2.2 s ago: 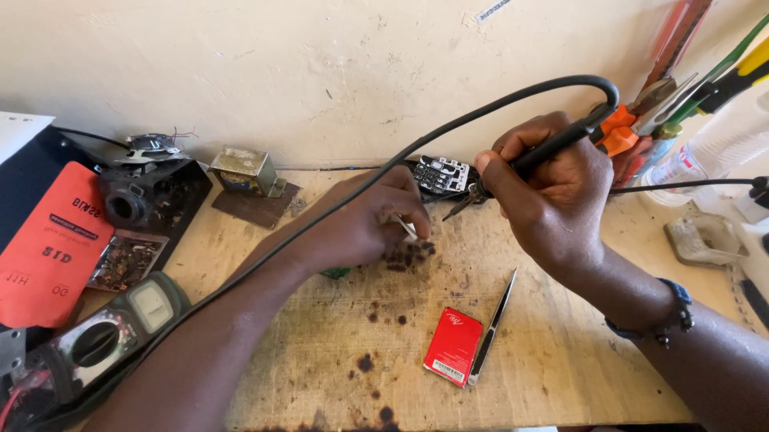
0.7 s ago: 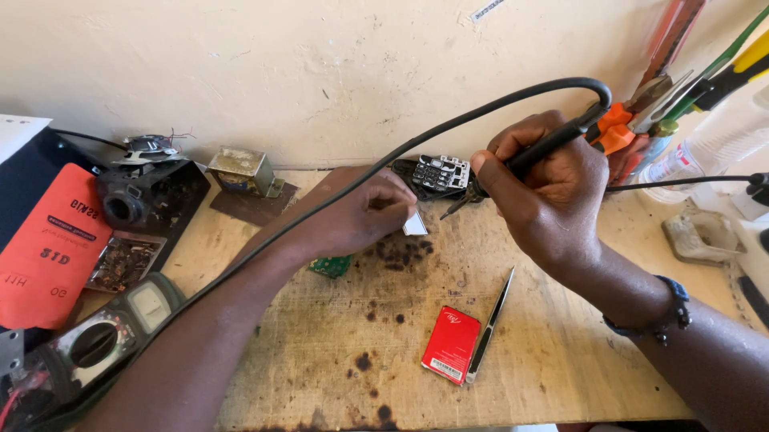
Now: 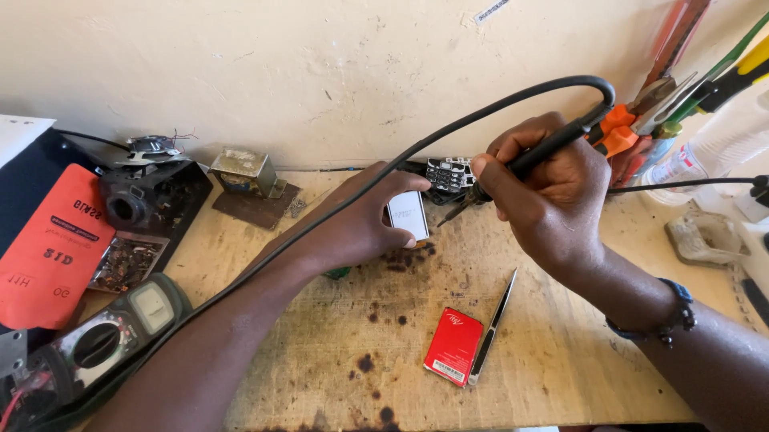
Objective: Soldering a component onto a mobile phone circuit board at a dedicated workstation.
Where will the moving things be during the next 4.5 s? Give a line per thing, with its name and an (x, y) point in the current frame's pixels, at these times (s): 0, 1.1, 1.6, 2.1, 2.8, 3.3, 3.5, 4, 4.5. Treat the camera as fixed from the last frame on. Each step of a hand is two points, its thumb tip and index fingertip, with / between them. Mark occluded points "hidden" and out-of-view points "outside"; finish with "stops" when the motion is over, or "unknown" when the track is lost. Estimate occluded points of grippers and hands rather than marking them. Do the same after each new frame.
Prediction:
black soldering iron: (524, 162) (501, 167) (500, 164) (504, 161) (509, 143) (478, 143) (468, 145) (470, 161) (463, 171)
small white phone LCD screen: (408, 216) (409, 213) (408, 211) (407, 210) (390, 218) (385, 228) (383, 229) (383, 238) (380, 242)
left hand: (409, 237)/(428, 185) (416, 237)/(429, 187) (416, 232)/(429, 192) (414, 230)/(423, 200) (402, 217)/(407, 220) (394, 211)/(402, 223) (395, 210)/(399, 220) (391, 214)/(388, 199) (387, 215)/(385, 201)
right hand: (476, 155)/(503, 170) (461, 158)/(490, 167) (457, 157)/(488, 165) (461, 153)/(489, 162) (486, 133)/(510, 135) (450, 156)/(474, 139) (441, 154)/(462, 141) (443, 160)/(463, 155) (435, 173)/(458, 165)

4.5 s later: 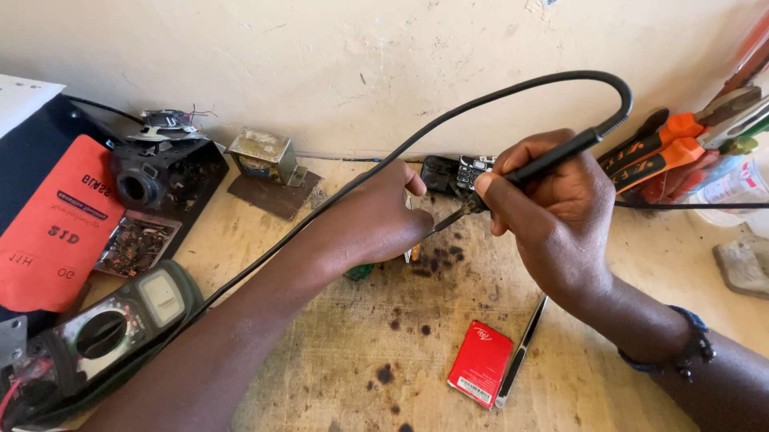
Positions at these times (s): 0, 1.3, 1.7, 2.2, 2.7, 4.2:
black soldering iron: (514, 179) (509, 186) (505, 188) (506, 192) stops
right hand: (481, 178)/(510, 172) (475, 185)/(505, 181) (469, 189)/(500, 183) (471, 191)/(502, 185) (467, 194)/(496, 192) (471, 194)/(495, 187)

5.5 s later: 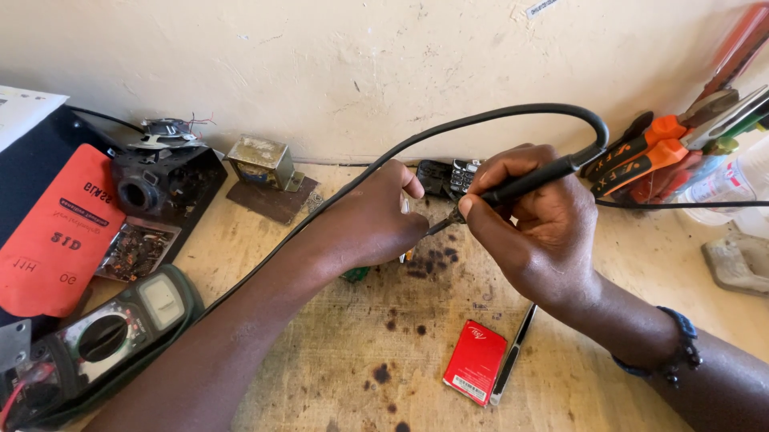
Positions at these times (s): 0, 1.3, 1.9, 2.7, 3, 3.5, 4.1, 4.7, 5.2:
black soldering iron: (497, 197) (510, 135) (316, 137) (486, 115) (553, 148) (527, 177) (511, 187) (507, 189) (504, 191)
small white phone LCD screen: (406, 252) (334, 137) (230, 49) (325, 112) (417, 226) (416, 235) stops
left hand: (419, 220)/(417, 204) (337, 116)/(342, 98) (204, 21)/(223, 20) (318, 89)/(330, 83) (430, 204)/(431, 224) (427, 217)/(431, 212) stops
right hand: (467, 198)/(488, 187) (479, 136)/(508, 123) (291, 153)/(304, 148) (451, 128)/(466, 116) (520, 149)/(546, 143) (494, 177)/(517, 174) (481, 189)/(504, 182) (476, 191)/(500, 186) (474, 190)/(494, 187)

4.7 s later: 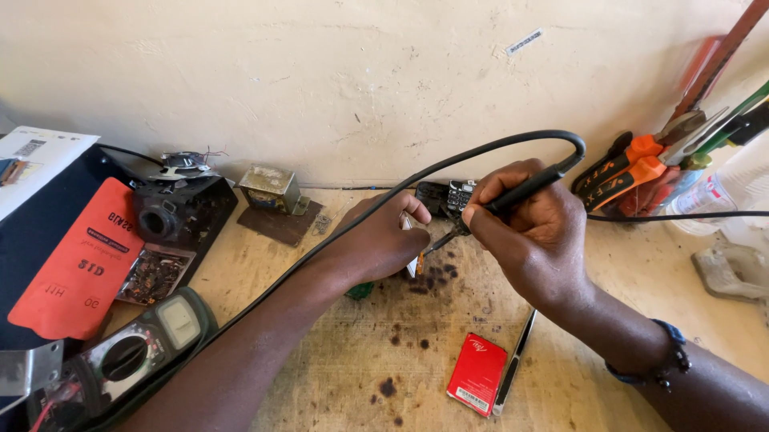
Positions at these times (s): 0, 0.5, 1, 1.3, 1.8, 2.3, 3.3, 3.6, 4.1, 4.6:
black soldering iron: (495, 206) (492, 208) (492, 209) (494, 208) (496, 208) (490, 211) (491, 213) (499, 210) (518, 201) (528, 194)
left hand: (422, 235)/(427, 227) (422, 235)/(428, 228) (422, 234)/(426, 228) (422, 233)/(426, 228) (423, 235)/(426, 229) (422, 233)/(426, 227) (423, 235)/(427, 227) (421, 236)/(428, 228) (428, 236)/(433, 231) (427, 229)/(431, 247)
right hand: (467, 209)/(488, 204) (466, 208)/(483, 205) (468, 209)/(483, 205) (468, 208)/(483, 205) (471, 209)/(487, 203) (464, 210)/(482, 208) (465, 211)/(481, 209) (473, 209)/(491, 207) (491, 199)/(504, 201) (499, 197)/(514, 193)

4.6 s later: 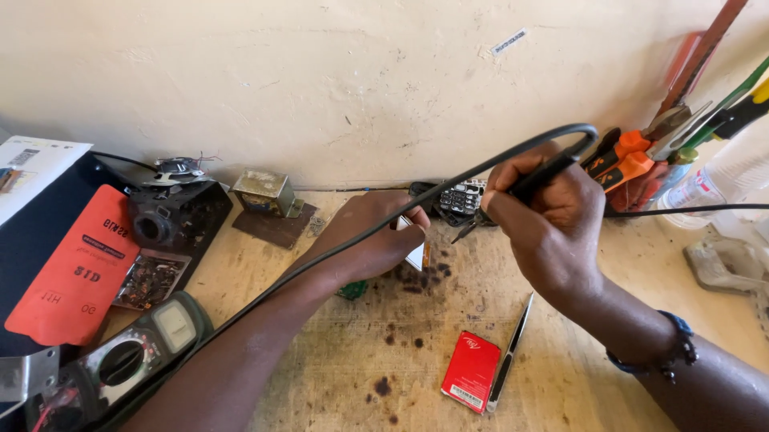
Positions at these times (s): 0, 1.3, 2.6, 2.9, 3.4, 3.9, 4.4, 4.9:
black soldering iron: (517, 192) (502, 201) (59, 227) (109, 229) (129, 237) stops
small white phone LCD screen: (415, 247) (389, 251) (441, 230) (435, 225) (405, 207) (393, 213) (363, 232) (359, 247)
green toothbrush: (711, 119) (711, 119) (711, 119) (711, 119) (711, 119) (711, 119) (768, 73) (587, 92)
left hand: (419, 229)/(423, 246) (407, 228)/(410, 239) (443, 227)/(443, 212) (439, 216)/(442, 199) (405, 192)/(409, 185) (394, 190)/(407, 198) (406, 188)/(374, 218) (391, 201)/(361, 233)
right hand: (488, 196)/(501, 191) (471, 204)/(494, 197) (73, 250)/(39, 229) (126, 245)/(82, 233) (507, 137)/(486, 138) outside (766, 58)/(766, 64) (585, 110)/(584, 106)

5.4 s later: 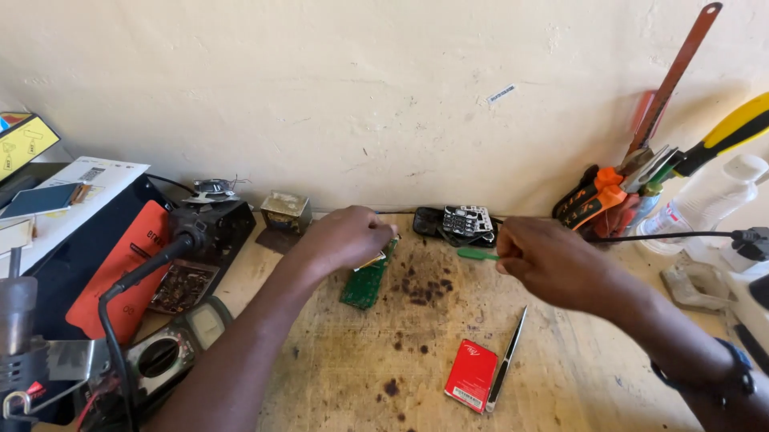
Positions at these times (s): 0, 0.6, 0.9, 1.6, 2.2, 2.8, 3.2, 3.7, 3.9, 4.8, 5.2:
small white phone LCD screen: (370, 260) (357, 257) (346, 246) (315, 191) (302, 182) (342, 206) (347, 207) (367, 247) (371, 260) (400, 275) (392, 232)
green phone circuit board: (365, 281) (353, 274) (338, 263) (347, 186) (327, 172) (365, 203) (372, 206) (391, 255) (386, 276) (364, 297) (364, 297)
green toothbrush: (511, 257) (445, 299) (439, 318) (433, 217) (414, 259) (469, 269) (508, 266) (569, 274) (582, 281) (612, 262) (612, 262)
red phone battery: (471, 376) (471, 376) (471, 376) (471, 376) (471, 376) (471, 376) (471, 376) (471, 376) (471, 376) (444, 389) (416, 397)
left hand: (390, 234)/(373, 259) (383, 239)/(356, 254) (365, 220)/(342, 231) (326, 141)/(338, 145) (302, 132)/(313, 136) (351, 158)/(358, 164) (361, 166)/(368, 171) (401, 208)/(403, 220) (404, 232)/(403, 246) (427, 251)/(412, 267) (403, 213)/(401, 220)
right hand: (501, 265)/(507, 258) (447, 308)/(432, 299) (441, 299)/(441, 304) (400, 238)/(403, 241) (392, 264)/(390, 262) (451, 259)/(449, 259) (493, 278)/(494, 273) (567, 286)/(563, 283) (574, 284)/(541, 279) (468, 379)/(444, 367) (445, 358)/(411, 315)

